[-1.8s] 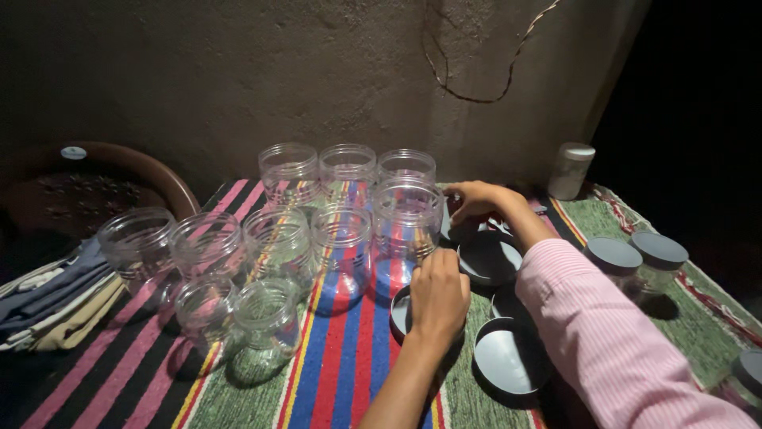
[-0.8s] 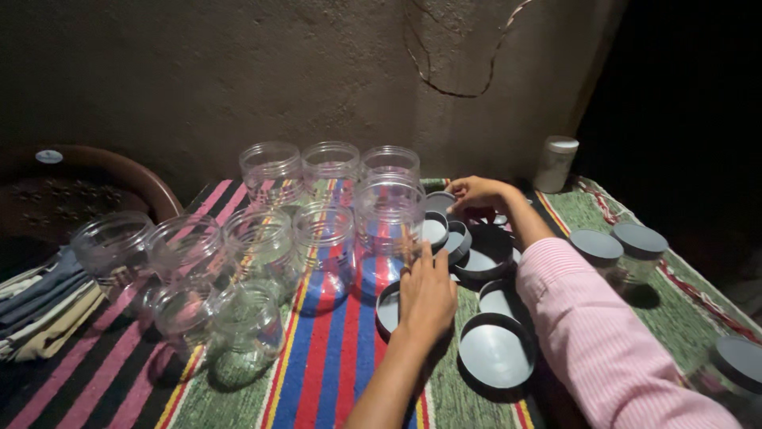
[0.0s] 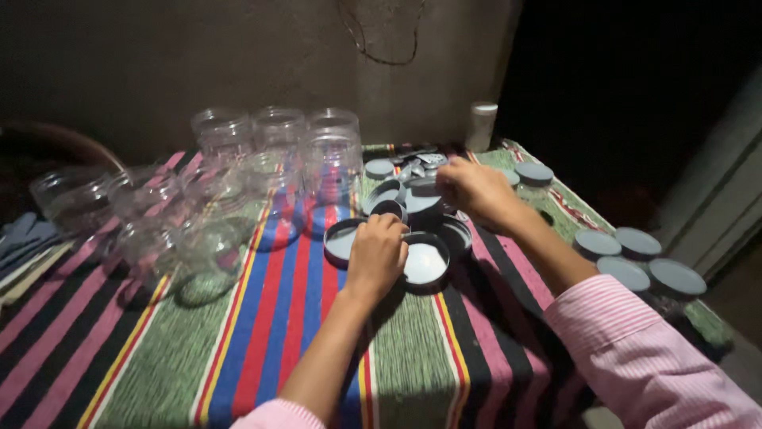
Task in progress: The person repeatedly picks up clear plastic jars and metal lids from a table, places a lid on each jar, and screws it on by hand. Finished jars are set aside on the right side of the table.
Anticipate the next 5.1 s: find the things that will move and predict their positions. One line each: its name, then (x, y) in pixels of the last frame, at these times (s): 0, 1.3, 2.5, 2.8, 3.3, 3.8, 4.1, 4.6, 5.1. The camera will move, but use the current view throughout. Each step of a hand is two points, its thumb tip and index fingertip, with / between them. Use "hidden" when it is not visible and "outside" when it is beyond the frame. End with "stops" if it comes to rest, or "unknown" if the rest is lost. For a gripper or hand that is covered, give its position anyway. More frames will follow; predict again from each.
small clear plastic jar: (210, 256) (210, 256) (210, 256) (210, 256) (201, 258) (269, 250) (289, 246) (321, 241) (273, 241)
small red cloth: hidden hidden hidden hidden hidden (268, 233) (291, 229) (322, 223) (294, 239)
small gray lid: (387, 212) hidden (285, 261) (363, 263) stops
medium gray lid: (385, 195) (401, 198) (367, 215) stops
large gray lid: (425, 197) hidden (431, 253) stops
left hand: (405, 242)/(405, 229) (386, 229)/(373, 219) (245, 240)/(238, 231) (232, 243)/(227, 235) (217, 255)/(194, 246) (246, 235)/(244, 250) (257, 225)/(275, 223) (314, 233)/(320, 240) (286, 275)/(271, 245)
right hand: (447, 196)/(447, 188) (387, 184)/(384, 160) (296, 250)/(323, 240) (330, 199)/(344, 213) (249, 328)/(246, 306) (281, 258)/(260, 230) (258, 276)/(240, 245) (327, 202)/(331, 212) (305, 232)/(290, 207)

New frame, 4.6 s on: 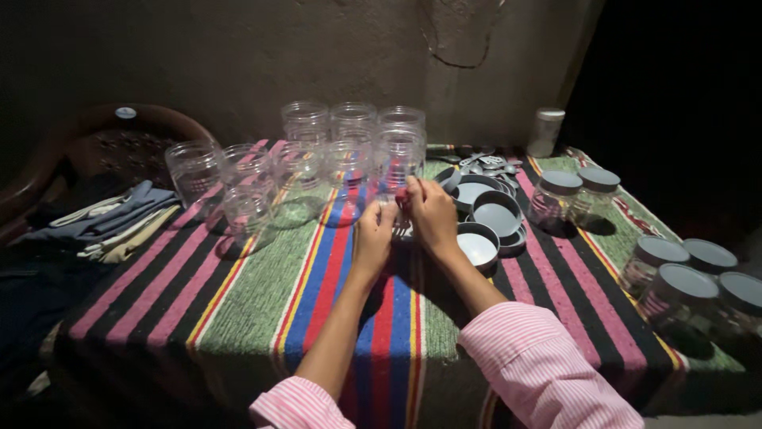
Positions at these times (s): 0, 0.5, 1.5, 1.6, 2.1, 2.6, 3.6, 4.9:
small clear plastic jar: (394, 217) (356, 212) (365, 209) (369, 209) (389, 224) (368, 209) (354, 226) (348, 242)
small red cloth: (402, 198) (379, 207) hidden hidden (401, 193) (386, 187) hidden (393, 206)
left hand: (393, 206)/(395, 214) (364, 240)/(355, 213) (365, 244)/(366, 219) (366, 249)/(370, 224) (385, 250)/(391, 239) (367, 236)/(357, 229) (363, 231)/(349, 222) (353, 259)/(327, 220)
right hand: (410, 179)/(410, 190) (389, 202)/(378, 180) (347, 243)/(340, 209) (341, 247)/(329, 217) (413, 188)/(403, 183) (392, 192)/(389, 171) (370, 231)/(353, 209) (393, 217)/(393, 195)

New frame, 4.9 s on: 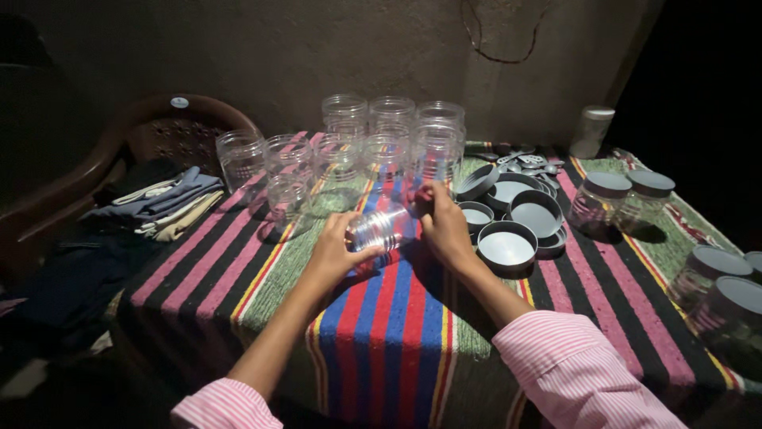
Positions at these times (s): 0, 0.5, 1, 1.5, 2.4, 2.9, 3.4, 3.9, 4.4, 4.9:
small red cloth: (420, 198) (391, 206) (378, 215) (368, 232) (375, 223) (387, 213) (397, 203) (385, 208) (361, 221) (395, 203)
left hand: (379, 249)/(355, 210) (385, 258)/(365, 212) (380, 260)/(364, 210) (384, 253)/(369, 218) (366, 250)/(364, 204) stops
right hand: (420, 209)/(421, 187) (397, 214)/(392, 202) (384, 223)/(379, 204) (377, 237)/(369, 214) (388, 231)/(378, 207) (397, 218)/(386, 200) (405, 213)/(395, 194) (392, 215)/(387, 197) (374, 249)/(362, 218) (404, 224)/(400, 195)

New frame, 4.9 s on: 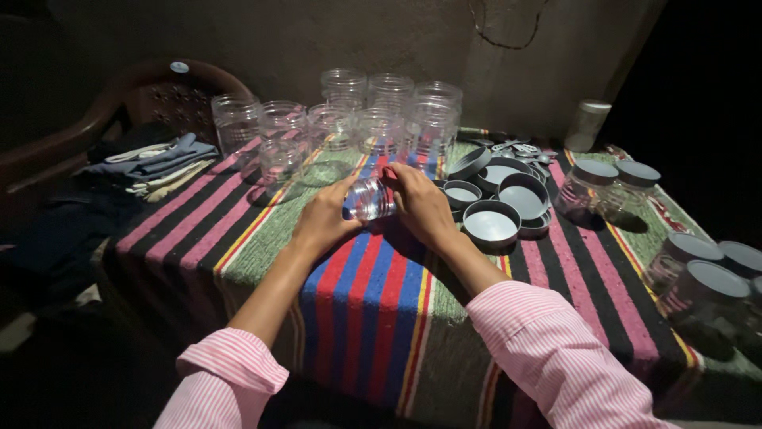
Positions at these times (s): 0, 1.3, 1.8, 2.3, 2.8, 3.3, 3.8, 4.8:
small clear plastic jar: (371, 199) (360, 202) (356, 205) (362, 200) (371, 195) (361, 201) (340, 190) (341, 191)
small red cloth: (388, 175) (367, 185) (358, 192) (375, 181) (397, 168) (371, 179) (353, 174) hidden
left hand: (363, 223)/(354, 175) (356, 217)/(351, 175) (363, 217)/(352, 175) (359, 217)/(351, 175) (363, 220)/(352, 177) (363, 221)/(351, 180) (349, 195)/(335, 179) (363, 203)/(338, 168)
right hand: (395, 196)/(393, 167) (376, 195)/(371, 174) (369, 198)/(362, 176) (379, 190)/(376, 170) (402, 183)/(403, 163) (375, 189)/(374, 171) (361, 202)/(356, 174) (359, 203)/(350, 170)

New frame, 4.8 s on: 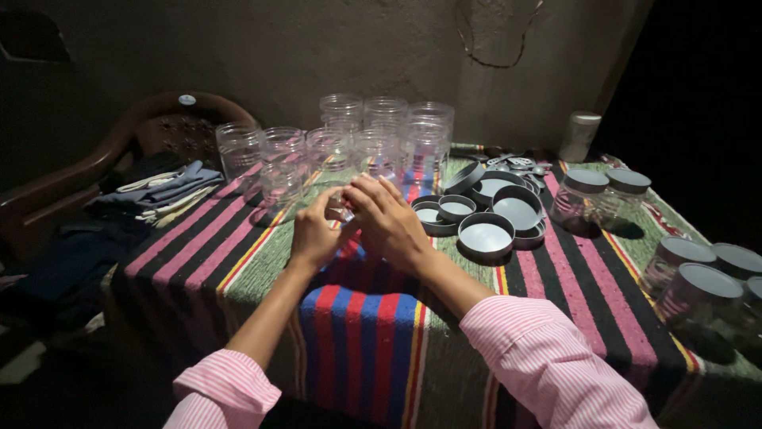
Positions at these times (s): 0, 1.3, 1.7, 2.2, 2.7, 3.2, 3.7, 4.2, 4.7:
small clear plastic jar: (345, 209) (386, 192) (367, 179) (389, 193) (390, 198) (380, 169) (364, 187) (400, 200) (389, 197)
small red cloth: hidden (418, 179) (380, 182) (406, 170) (409, 169) (398, 181) (374, 192) (427, 171) (402, 191)
left hand: (367, 220)/(343, 187) (371, 213)/(358, 182) (339, 167)/(364, 163) (381, 170)/(394, 184) (377, 177)/(389, 176) (362, 158)/(370, 175) (340, 168)/(368, 170) (415, 197)/(406, 185) (403, 194)/(389, 166)
right hand: (362, 219)/(353, 188) (415, 177)/(411, 174) (379, 199)/(388, 167) (408, 180)/(413, 157) (415, 174)/(411, 174) (405, 186)/(404, 177) (377, 205)/(374, 178) (430, 173)/(436, 157) (398, 191)/(400, 190)

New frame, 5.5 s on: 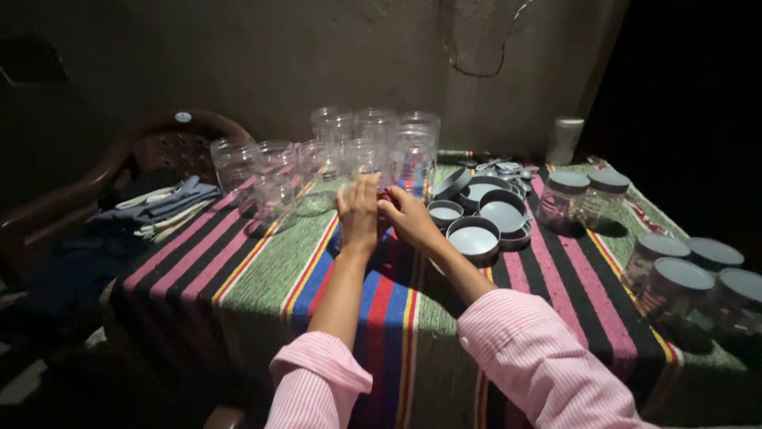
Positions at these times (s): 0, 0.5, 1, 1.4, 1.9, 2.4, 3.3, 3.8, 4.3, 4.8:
small clear plastic jar: (373, 203) (383, 186) (386, 195) (363, 208) (380, 199) (386, 192) (383, 202) (348, 191) (330, 194) (331, 197)
small red cloth: (385, 198) (411, 187) (417, 214) (374, 201) (403, 202) (411, 212) (398, 198) hidden hidden hidden
small gray lid: (444, 212) (444, 212) (444, 212) (444, 212) (444, 212) (444, 212) (444, 212) (444, 212) (434, 197) (423, 183)
left hand: (392, 209)/(377, 172) (384, 189)/(358, 174) (379, 189)/(359, 174) (339, 182)/(369, 198) (362, 180)/(357, 180) (375, 189)/(360, 181) (384, 209)/(376, 181) (371, 203)/(328, 185) (351, 208)/(306, 198) (391, 193)/(368, 172)
right hand: (385, 199)/(383, 199) (414, 176)/(406, 184) (417, 178)/(408, 191) (377, 202)/(379, 200) (408, 188)/(399, 195) (413, 180)/(405, 195) (395, 200)/(397, 193) (450, 177)/(449, 175) (437, 210)/(441, 210) (408, 193)/(413, 189)

